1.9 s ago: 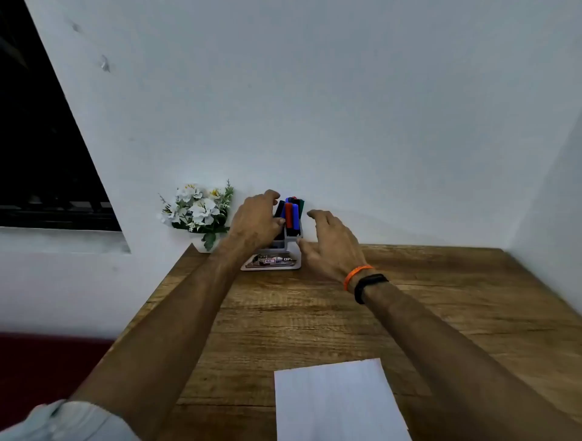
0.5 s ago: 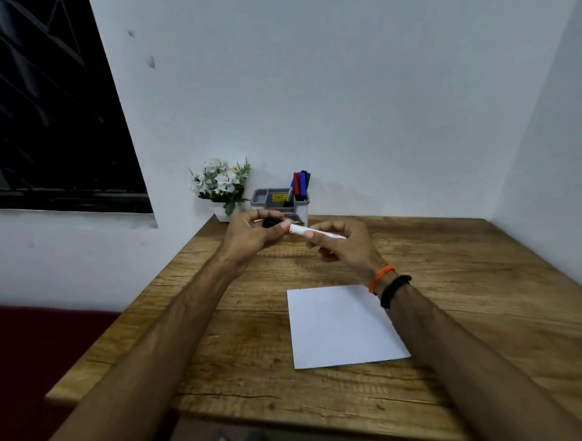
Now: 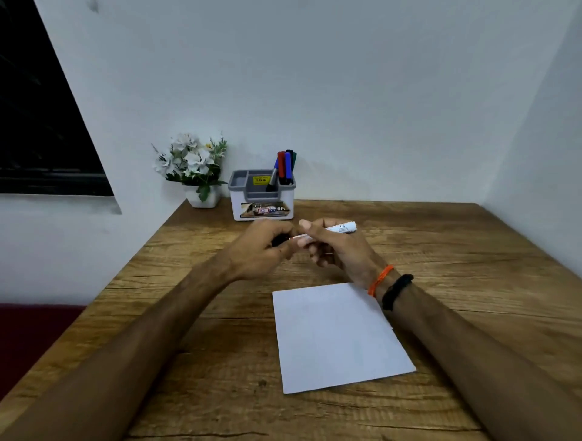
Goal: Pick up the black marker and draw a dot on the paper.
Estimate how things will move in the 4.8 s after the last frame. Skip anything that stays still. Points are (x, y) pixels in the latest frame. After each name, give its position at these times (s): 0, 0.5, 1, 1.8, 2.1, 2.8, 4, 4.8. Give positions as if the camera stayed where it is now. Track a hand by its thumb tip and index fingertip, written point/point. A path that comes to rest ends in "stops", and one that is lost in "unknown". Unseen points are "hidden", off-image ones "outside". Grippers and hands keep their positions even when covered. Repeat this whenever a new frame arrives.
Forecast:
white-barrelled black marker: (318, 234) (318, 245) (322, 244) (342, 245) (320, 256) (316, 268) (301, 286) (300, 289)
black marker cap: (280, 240) (279, 257) (281, 255) (266, 269) (254, 270) (248, 268) stops
white sheet of paper: (336, 334) (336, 334) (336, 334) (338, 331) (323, 321) (310, 312) stops
left hand: (308, 238)/(298, 252) (304, 252)/(307, 262) (310, 250)/(315, 259) (298, 302)/(295, 280) (282, 304)/(279, 287) (275, 288)/(286, 280) (273, 289)/(286, 276) (274, 289)/(288, 276)
right hand: (300, 223)/(303, 240) (295, 240)/(304, 250) (301, 238)/(314, 250) (330, 236)/(326, 241) (309, 250)/(307, 255) (302, 266)/(296, 270) (270, 299)/(269, 300) (269, 301)/(269, 302)

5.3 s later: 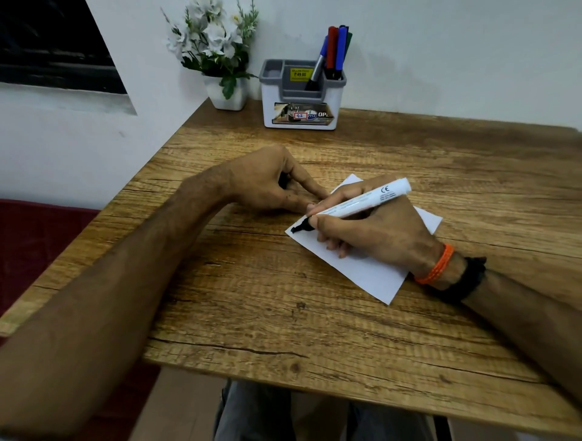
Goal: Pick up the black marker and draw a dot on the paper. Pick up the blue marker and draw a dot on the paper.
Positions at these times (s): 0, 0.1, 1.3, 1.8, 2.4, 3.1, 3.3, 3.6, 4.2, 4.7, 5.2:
white-barrelled black marker: (353, 206) (352, 207) (383, 156) (365, 155) (356, 154) (351, 134) (350, 136) (344, 95) (302, 25) (287, 68) (289, 70)
black marker cap: (284, 180) (284, 180) (307, 154) (318, 150) (312, 141) (337, 92) (351, 92) (350, 50) outside (289, 39) (286, 46)
left hand: (318, 207)/(334, 196) (317, 207)/(334, 195) (311, 165)/(317, 151) (315, 146)/(326, 140) (310, 109)/(328, 136) (346, 124)/(319, 82) (351, 122)/(324, 79) (306, 129)/(282, 116) (292, 148)/(272, 135) stops
right hand: (312, 215)/(311, 218) (312, 216)/(311, 218) (381, 142)/(354, 148) (373, 142)/(358, 149) (364, 155)/(355, 149) (349, 152)/(368, 61) (343, 157)/(369, 37) (334, 117)/(359, 5) (292, 43)/outside (297, 62)/(285, 10) (331, 62)/(332, 41)

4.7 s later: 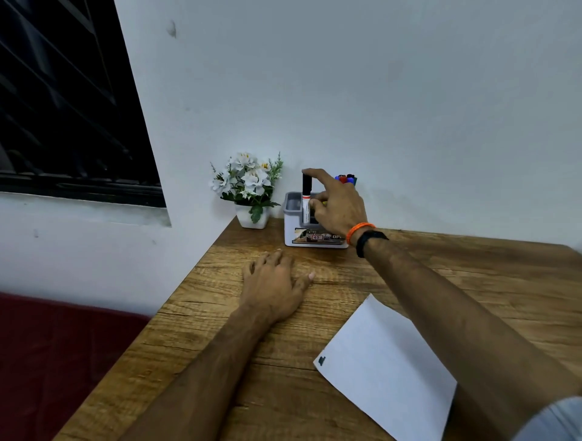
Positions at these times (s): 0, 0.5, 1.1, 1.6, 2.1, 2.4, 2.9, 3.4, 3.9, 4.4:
blue marker with black and silver barrel: (332, 202) (332, 202) (329, 200) (328, 198) (331, 171) (361, 265) (361, 286) (382, 291) (389, 296) (392, 293)
blue marker cap: (337, 189) (337, 189) (335, 188) (334, 186) (351, 145) (339, 224) (328, 264) (338, 301) (342, 308) (336, 308)
left hand: (311, 270)/(293, 255) (313, 270)/(293, 255) (324, 274)/(310, 256) (325, 274)/(308, 257) (324, 274)/(309, 256) (323, 238)/(332, 242) (327, 250)/(332, 255) (370, 298)/(366, 309) (371, 303)/(374, 313) (381, 306)/(383, 306)
right hand: (314, 201)/(305, 167) (342, 201)/(343, 186) (333, 206)/(333, 193) (327, 198)/(326, 179) (336, 150)/(347, 143) (332, 233)/(342, 219) (363, 301)/(366, 289) (366, 285)/(367, 295) (362, 291)/(373, 303) (369, 288)/(376, 297)

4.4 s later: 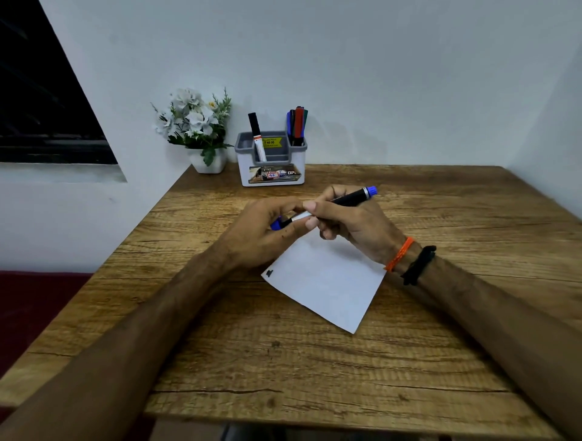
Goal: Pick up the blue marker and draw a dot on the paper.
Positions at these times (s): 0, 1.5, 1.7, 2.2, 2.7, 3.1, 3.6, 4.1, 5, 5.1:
blue marker with black and silver barrel: (327, 206) (317, 240) (315, 241) (317, 241) (318, 239) (318, 241) (328, 227) (343, 200) (313, 201) (311, 202)
blue marker cap: (276, 225) (261, 224) (261, 225) (261, 226) (262, 225) (262, 226) (262, 226) (260, 204) (271, 198) (270, 199)
left hand: (317, 218)/(319, 219) (293, 236)/(288, 225) (293, 236)/(287, 225) (295, 237)/(288, 225) (296, 237)/(288, 226) (294, 238)/(287, 225) (293, 237)/(287, 226) (276, 207)/(275, 198) (281, 192)/(287, 197) (279, 187)/(285, 201)
right hand: (306, 203)/(313, 211) (290, 253)/(286, 258) (289, 254)/(286, 259) (290, 253)/(287, 258) (292, 253)/(289, 256) (290, 255)/(289, 258) (295, 238)/(293, 245) (316, 194)/(316, 201) (320, 198)/(312, 198) (318, 202)/(309, 196)

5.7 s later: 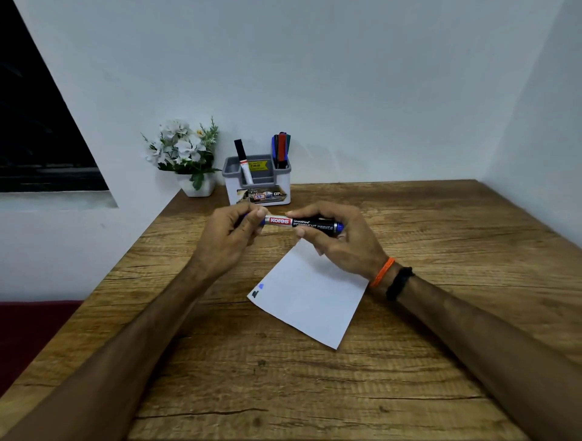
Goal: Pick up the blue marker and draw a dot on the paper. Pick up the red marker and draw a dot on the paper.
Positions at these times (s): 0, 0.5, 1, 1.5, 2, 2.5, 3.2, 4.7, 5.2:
blue marker with black and silver barrel: (293, 222) (285, 213) (288, 206) (269, 154) (257, 155) (268, 163) stops
blue marker cap: (250, 220) (264, 189) (279, 175) (270, 125) (255, 132) (270, 146) stops
slim red marker with black barrel: (281, 158) (281, 158) (281, 158) (281, 158) (281, 158) (281, 158) (281, 158) (308, 205) (310, 216)
red marker cap: (281, 146) (281, 146) (281, 146) (281, 146) (281, 146) (281, 146) (281, 146) (278, 218) (276, 224)
left hand: (268, 205)/(270, 223) (278, 204)/(250, 173) (279, 200)/(256, 181) (269, 225)/(252, 214) (268, 225)/(251, 216) (269, 226)/(252, 216) (280, 222)/(266, 213) (274, 214)/(281, 213) (299, 225)/(297, 235)
right hand: (298, 227)/(293, 212) (288, 226)/(277, 159) (285, 222)/(276, 154) (266, 164)/(271, 107) (254, 160)/(253, 121) (278, 160)/(279, 142) (268, 154)/(288, 151) (305, 201)/(305, 202) (288, 204)/(298, 223)

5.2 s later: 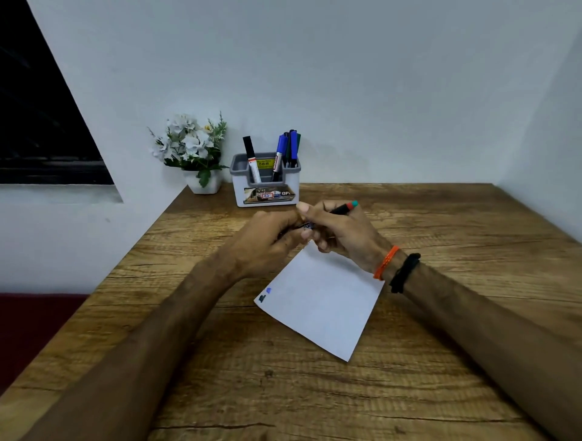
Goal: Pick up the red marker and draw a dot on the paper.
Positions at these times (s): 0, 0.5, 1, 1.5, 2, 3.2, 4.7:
slim red marker with black barrel: (320, 218) (321, 220) (324, 220) (332, 234) (322, 253) (321, 260) (314, 250)
red marker cap: (284, 225) (281, 232) (278, 233) (272, 240) stops
left hand: (310, 228)/(307, 238) (309, 228)/(320, 233) (315, 236)/(316, 231) (305, 253)/(296, 244) (283, 254)/(294, 244) (300, 254)/(295, 242) (299, 257)/(297, 242)
right hand: (299, 206)/(309, 225) (300, 216)/(316, 227) (305, 214)/(316, 224) (310, 232)/(290, 240) (287, 270)/(281, 271) (285, 276)/(282, 278) (282, 274)/(280, 276)

